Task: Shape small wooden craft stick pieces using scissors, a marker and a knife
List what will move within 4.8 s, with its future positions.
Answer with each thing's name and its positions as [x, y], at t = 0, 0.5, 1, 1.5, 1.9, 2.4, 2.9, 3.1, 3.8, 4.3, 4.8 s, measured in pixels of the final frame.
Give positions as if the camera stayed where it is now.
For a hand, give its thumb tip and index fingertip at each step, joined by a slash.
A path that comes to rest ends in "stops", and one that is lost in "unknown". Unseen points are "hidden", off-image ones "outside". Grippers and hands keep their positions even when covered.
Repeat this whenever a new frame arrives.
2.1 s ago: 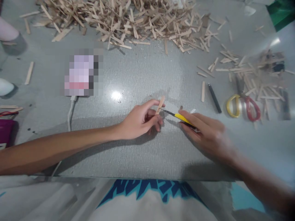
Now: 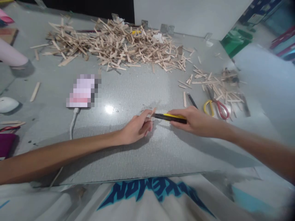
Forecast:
yellow and black utility knife: [170, 117] [172, 118] [169, 121] [169, 121] [167, 123] [168, 121] [168, 118] [172, 116] [173, 118] [171, 122] [167, 124]
right hand: [169, 122]/[166, 121] [174, 123]/[168, 117] [171, 125]/[166, 118] [171, 125]/[166, 118] [182, 124]/[166, 118] [180, 123]/[166, 118] [179, 119]/[169, 117] [172, 121]/[167, 117] [174, 122]/[168, 116] [172, 126]/[167, 119] [178, 126]/[163, 118]

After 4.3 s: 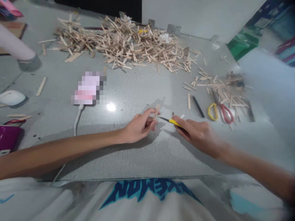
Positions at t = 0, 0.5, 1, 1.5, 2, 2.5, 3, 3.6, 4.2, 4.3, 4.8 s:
yellow and black utility knife: [175, 123] [171, 125] [168, 123] [169, 121] [169, 120] [169, 122] [169, 120] [171, 119] [178, 122] [178, 123] [176, 122]
right hand: [177, 128]/[171, 121] [182, 128]/[167, 119] [179, 129]/[167, 119] [170, 125]/[168, 123] [176, 124]/[167, 118] [176, 126]/[167, 119] [167, 124]/[167, 128] [169, 126]/[168, 127] [177, 125]/[171, 123] stops

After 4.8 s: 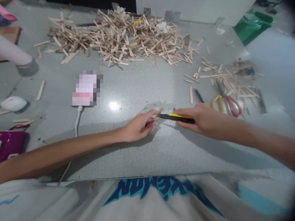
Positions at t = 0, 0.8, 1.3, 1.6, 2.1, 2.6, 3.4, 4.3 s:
small wooden craft stick: [159, 114] [158, 112] [157, 111] [158, 111] [158, 112] [158, 114] [157, 111] [153, 106]
left hand: [157, 124]/[162, 117] [159, 121]/[160, 117] [158, 120]/[162, 116] [157, 119]/[162, 115] [157, 120]/[161, 117] [159, 121]/[163, 117] [159, 119]/[163, 114] [153, 112]/[160, 106]
right hand: [177, 123]/[173, 121] [175, 125]/[176, 124] [176, 120]/[172, 119] [176, 121]/[172, 118] [173, 124]/[172, 124] [174, 123]/[171, 121] [180, 121]/[173, 113] [178, 118]/[175, 112]

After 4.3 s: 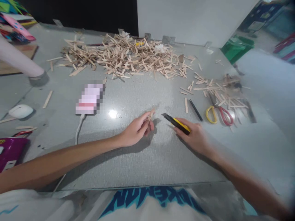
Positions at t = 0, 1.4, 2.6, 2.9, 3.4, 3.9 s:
yellow and black utility knife: [177, 123] [178, 124] [168, 132] [166, 133] [167, 130] [168, 130]
left hand: [151, 121]/[157, 115] [152, 120]/[149, 124] [152, 124]/[153, 114] [149, 125]/[150, 113] [149, 121]/[151, 114] [152, 121]/[152, 116]
right hand: [175, 127]/[171, 120] [176, 131]/[171, 121] [169, 138]/[163, 130] [168, 140]/[162, 132] [169, 137]/[163, 131] [170, 137]/[163, 129]

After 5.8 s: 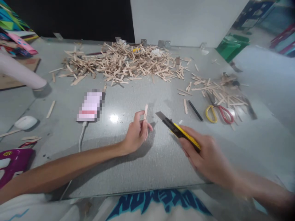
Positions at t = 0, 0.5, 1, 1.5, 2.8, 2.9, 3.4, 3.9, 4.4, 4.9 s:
yellow and black utility knife: [179, 132] [166, 130] [166, 132] [164, 132] [168, 134] [168, 134] [167, 134] [166, 133] [175, 124] [172, 125]
small wooden craft stick: [146, 113] [146, 113] [146, 113] [147, 114] [147, 116] [148, 116] [148, 115] [151, 116] [144, 111] [146, 112]
left hand: [148, 119]/[147, 114] [150, 119]/[151, 115] [150, 121]/[150, 118] [150, 125]/[151, 119] [151, 123]/[151, 120] [151, 123]/[151, 120] [153, 126]/[153, 120] [152, 128]/[154, 119] [149, 117]/[148, 114] [150, 120]/[148, 120]
right hand: [177, 137]/[171, 134] [168, 137]/[163, 128] [169, 138]/[163, 129] [168, 140]/[163, 130] [169, 141]/[164, 133] [169, 141]/[164, 133] [169, 140]/[164, 132] [166, 139]/[162, 134] [177, 132]/[172, 125] [174, 131]/[170, 123]

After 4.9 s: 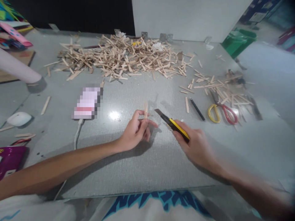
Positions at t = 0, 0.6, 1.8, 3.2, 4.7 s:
yellow and black utility knife: [173, 125] [176, 119] [183, 121] [183, 116] [178, 137]
small wooden craft stick: [146, 110] [157, 128] [155, 129] [159, 123] [154, 113]
left hand: [150, 119]/[148, 119] [151, 126]/[148, 129] [168, 79]/[175, 84] [151, 127]/[156, 126] [158, 124]/[156, 119]
right hand: [174, 131]/[171, 122] [182, 121]/[181, 120] [179, 93]/[180, 77] [185, 120]/[177, 116] [176, 146]/[177, 149]

